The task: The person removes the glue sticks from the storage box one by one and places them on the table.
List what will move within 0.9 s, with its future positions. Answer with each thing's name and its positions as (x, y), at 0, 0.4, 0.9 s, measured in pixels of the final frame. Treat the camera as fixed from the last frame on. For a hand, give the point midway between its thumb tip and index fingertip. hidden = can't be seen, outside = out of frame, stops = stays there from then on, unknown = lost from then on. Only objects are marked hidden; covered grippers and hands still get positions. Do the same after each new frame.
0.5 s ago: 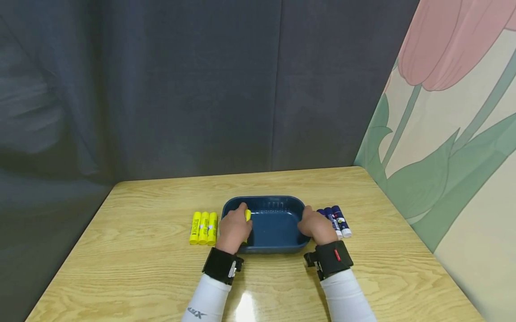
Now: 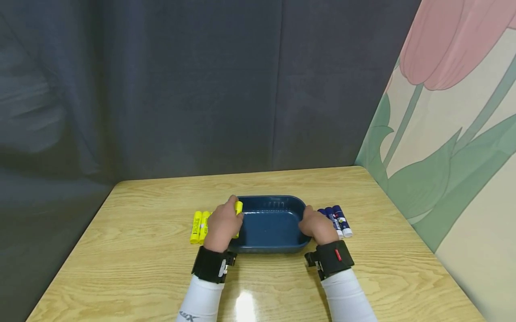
yellow glue stick: (238, 216) (219, 213) hidden
left hand: (246, 207) (228, 203) unknown

